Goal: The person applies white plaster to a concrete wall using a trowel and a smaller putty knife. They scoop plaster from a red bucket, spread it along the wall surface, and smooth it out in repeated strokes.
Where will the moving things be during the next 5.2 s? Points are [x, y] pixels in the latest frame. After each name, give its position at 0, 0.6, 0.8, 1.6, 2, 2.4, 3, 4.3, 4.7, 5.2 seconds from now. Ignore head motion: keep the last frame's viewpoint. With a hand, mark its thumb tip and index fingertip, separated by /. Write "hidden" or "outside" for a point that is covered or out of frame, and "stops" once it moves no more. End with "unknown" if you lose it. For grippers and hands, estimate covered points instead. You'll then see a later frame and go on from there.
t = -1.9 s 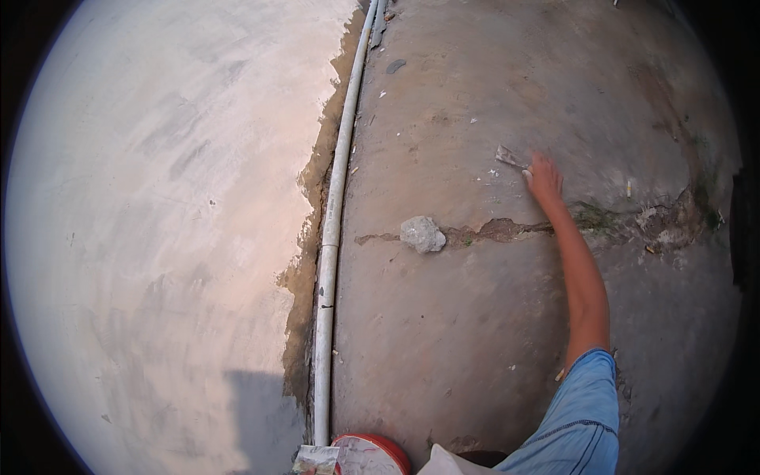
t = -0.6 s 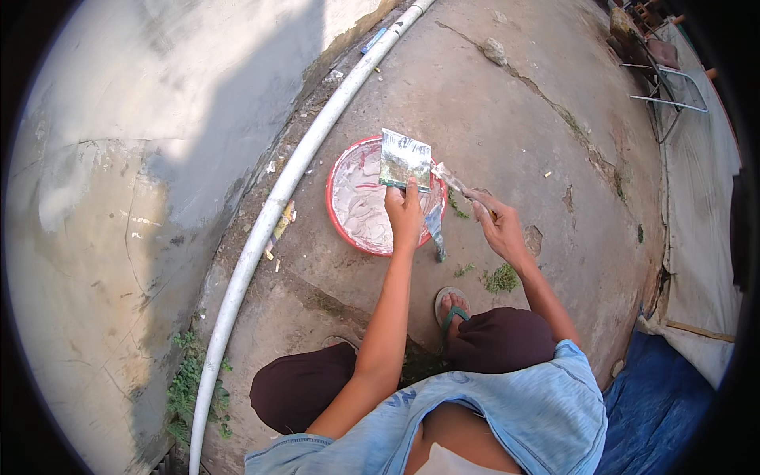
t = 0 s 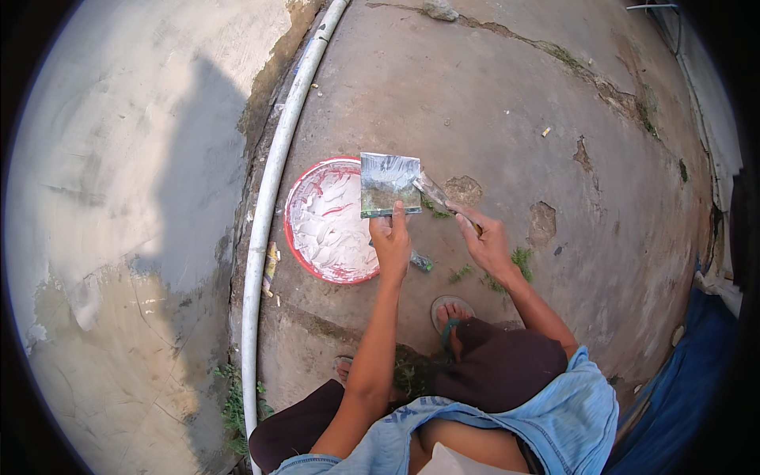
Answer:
wide rectangular metal trowel: [391, 185] [392, 186] [401, 191] [413, 206] [395, 196] [424, 214] [334, 181] [354, 182] [365, 190] [348, 194]
yellow-handled putty knife: [446, 203] [465, 202] [465, 196] [450, 202] [463, 199] [445, 182] [455, 177] [444, 187] [426, 190] [421, 194]
left hand: [402, 204]/[399, 196] [399, 204]/[389, 191] [407, 208]/[397, 193] [413, 220]/[410, 204] [398, 212]/[395, 200] [419, 229]/[415, 215] [338, 198]/[327, 179] [357, 202]/[345, 185] [370, 208]/[357, 189] [354, 212]/[340, 194]
right hand: [460, 216]/[452, 201] [478, 214]/[469, 201] [479, 211]/[471, 197] [467, 214]/[456, 200] [478, 211]/[469, 199] [463, 194]/[454, 181] [468, 192]/[467, 181] [458, 201]/[459, 192] [439, 202]/[441, 189] [433, 204]/[433, 191]

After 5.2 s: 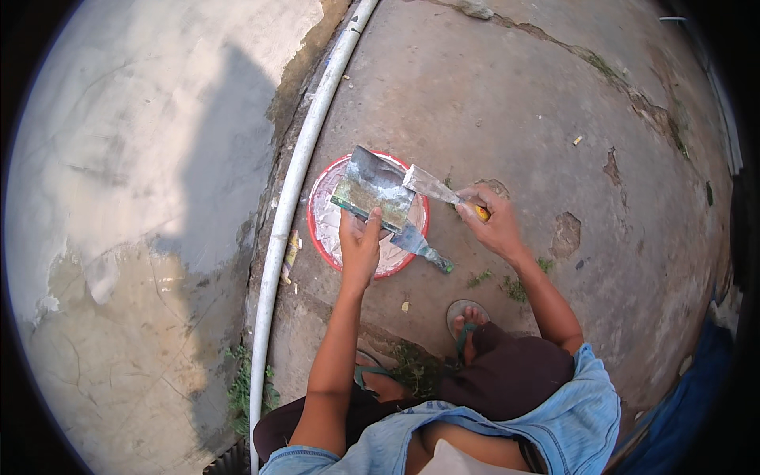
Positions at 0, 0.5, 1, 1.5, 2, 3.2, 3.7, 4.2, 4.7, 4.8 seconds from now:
wide rectangular metal trowel: [374, 190] [368, 196] [367, 214] [344, 219] [345, 204] [339, 209] [347, 216] [343, 215] [350, 217] [351, 218]
yellow-handled putty knife: [448, 195] [448, 194] [434, 176] [434, 205] [391, 248] [396, 256] [402, 250] [423, 226] [410, 223] [404, 219]
left hand: [379, 209]/[366, 189] [371, 212]/[358, 195] [350, 223]/[354, 210] [335, 219]/[356, 206] [356, 214]/[368, 199] [337, 209]/[351, 198] [337, 211]/[356, 203] [321, 216]/[308, 206] [337, 227]/[322, 220] [344, 229]/[327, 222]
right hand: [459, 207]/[461, 193] [462, 203]/[462, 191] [447, 193]/[440, 174] [456, 213]/[442, 200] [413, 262]/[392, 243] [418, 265]/[393, 250] [420, 258]/[396, 243] [439, 240]/[423, 219] [428, 240]/[413, 221] [421, 239]/[407, 216]

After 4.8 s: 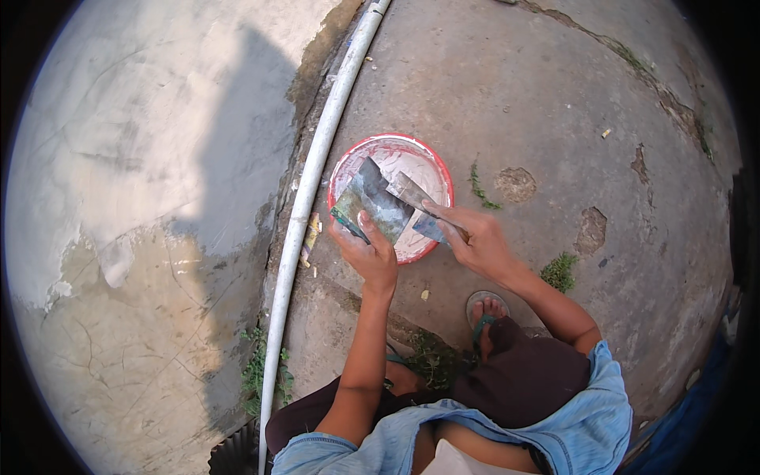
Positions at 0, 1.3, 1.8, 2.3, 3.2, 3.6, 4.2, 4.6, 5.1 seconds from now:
wide rectangular metal trowel: [372, 202] [336, 207] [349, 207] [361, 210] [376, 201] [371, 196] [369, 199] [370, 196] [341, 216]
yellow-handled putty knife: [427, 205] [435, 216] [409, 236] [418, 209] [404, 244] [409, 236] [408, 229] [408, 224] [420, 222]
left hand: [364, 213]/[347, 205] [319, 215]/[324, 210] [345, 216]/[353, 207] [353, 218]/[363, 214] [383, 214]/[387, 214] [376, 213]/[381, 213] [374, 212]/[385, 205] [370, 213]/[376, 212] [327, 224]/[334, 219]
right hand: [444, 226]/[430, 202] [451, 238]/[438, 214] [428, 259]/[412, 234] [433, 237]/[418, 211] [421, 261]/[405, 238] [427, 256]/[412, 232] [430, 252]/[412, 233] [426, 247]/[411, 224] [438, 245]/[423, 226]

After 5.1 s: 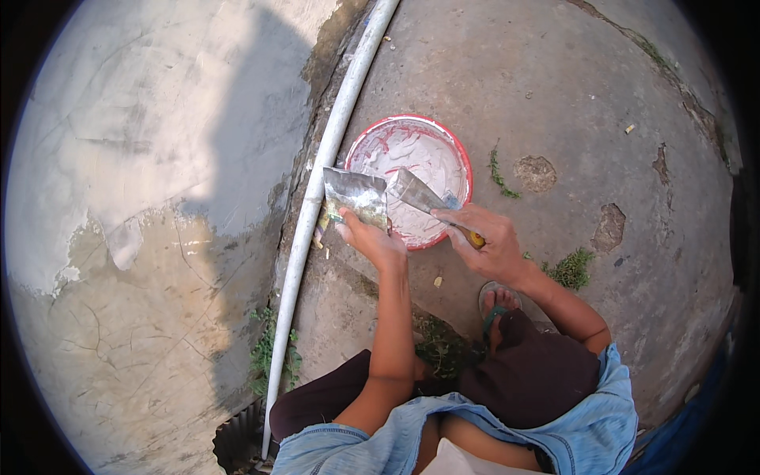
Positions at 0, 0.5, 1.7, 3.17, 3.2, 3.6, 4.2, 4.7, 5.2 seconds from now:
wide rectangular metal trowel: [355, 198] [360, 198] [390, 211] [353, 218] [357, 215] [396, 198] [381, 180] [387, 178] [390, 183]
yellow-handled putty knife: [437, 208] [447, 199] [423, 215] [480, 172] [480, 170] [425, 161] [430, 188] [444, 199] [556, 171]
left hand: [340, 207]/[348, 201] [351, 201]/[362, 192] [397, 205]/[414, 191] [364, 212]/[373, 212] [364, 211]/[374, 212] [386, 194]/[398, 191] [385, 194]/[394, 183] [379, 191]/[394, 183] [381, 197]/[389, 190]
right hand: [454, 233]/[440, 213] [461, 220]/[450, 197] [444, 230]/[424, 214] [507, 181]/[487, 164] [507, 182]/[489, 164] [452, 180]/[433, 162] [458, 199]/[437, 182] [462, 193]/[450, 195] [563, 177]/[570, 159]

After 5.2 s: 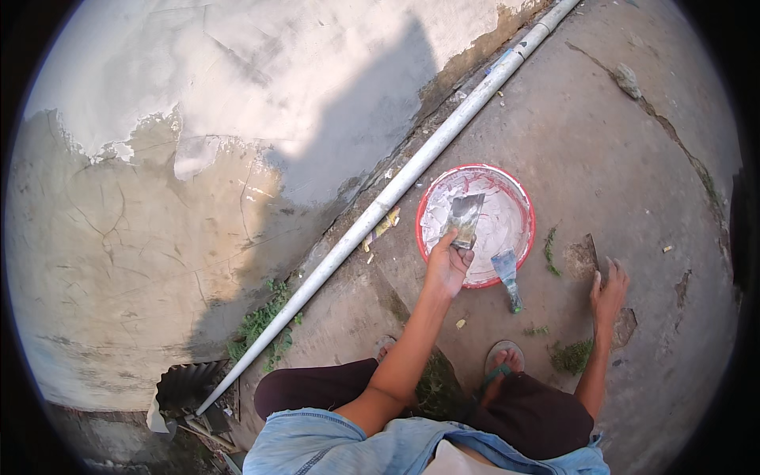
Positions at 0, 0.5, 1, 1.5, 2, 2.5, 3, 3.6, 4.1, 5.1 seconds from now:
wide rectangular metal trowel: [463, 221] [483, 244] [493, 244] [548, 254] [502, 257] [464, 257] [408, 226] [435, 208] [403, 227] [414, 248]
blue-green putty knife: [508, 279] [508, 279] [508, 279] [508, 279] [508, 279] [508, 279] [502, 274] [508, 271] [542, 233] [513, 225]
left hand: [451, 230]/[459, 227] [475, 256]/[479, 255] [490, 286]/[485, 269] [513, 342]/[515, 332] [494, 331]/[491, 301] [448, 271]/[456, 278] [397, 230]/[407, 230] [419, 212]/[426, 207] [393, 225]/[400, 216] [405, 239]/[421, 227]
right hand: [600, 271]/[611, 258] [490, 288]/[493, 270] [515, 271]/[505, 274] [574, 266]/[564, 264] [520, 274]/[513, 267] [474, 297]/[472, 291] [508, 301]/[520, 283] [517, 296]/[520, 284] [560, 252]/[563, 241] [527, 231]/[532, 221]

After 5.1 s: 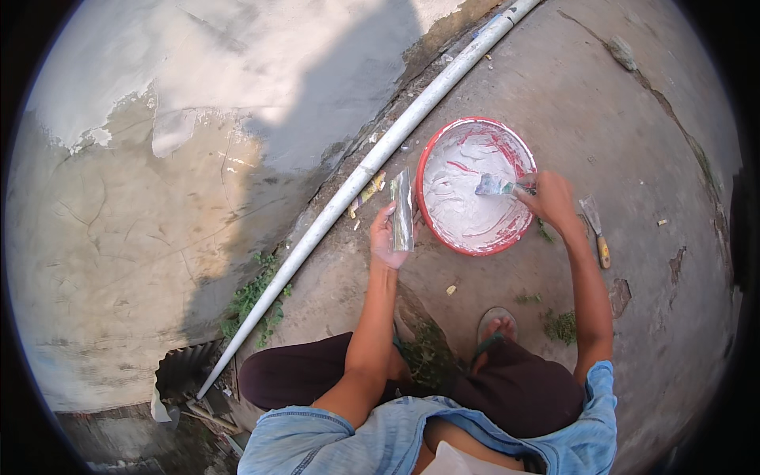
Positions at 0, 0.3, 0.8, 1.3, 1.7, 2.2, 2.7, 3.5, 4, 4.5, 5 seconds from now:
wide rectangular metal trowel: [401, 210] [403, 208] [403, 210] [415, 213] [425, 220] [432, 221] [437, 226] [430, 218] [418, 198] [404, 222] [319, 106]
blue-green putty knife: [505, 188] [504, 186] [506, 189] [501, 147] [522, 181] [526, 215] [550, 209] [508, 223] [524, 206] [498, 201] [505, 117]
red plaster bucket: [476, 186] [478, 186] [481, 186] [493, 186] [492, 186] [497, 185] [503, 186] [492, 183] [473, 195] stops
left hand: [392, 201]/[408, 188] [393, 200]/[411, 185] [392, 200]/[408, 181] [401, 197]/[417, 188] [408, 200]/[424, 194] [416, 201]/[432, 197] [419, 202]/[434, 201] [412, 200]/[430, 199] [402, 196]/[421, 190] [394, 215]/[408, 213] [311, 95]/[321, 101]
right hand: [519, 194]/[524, 185] [520, 194]/[524, 183] [520, 195]/[525, 184] [527, 170]/[514, 155] [541, 204]/[530, 188] [544, 238]/[535, 221] [562, 227]/[562, 213] [516, 239]/[514, 232] [534, 224]/[531, 213] [524, 219]/[512, 214] [542, 146]/[520, 142]

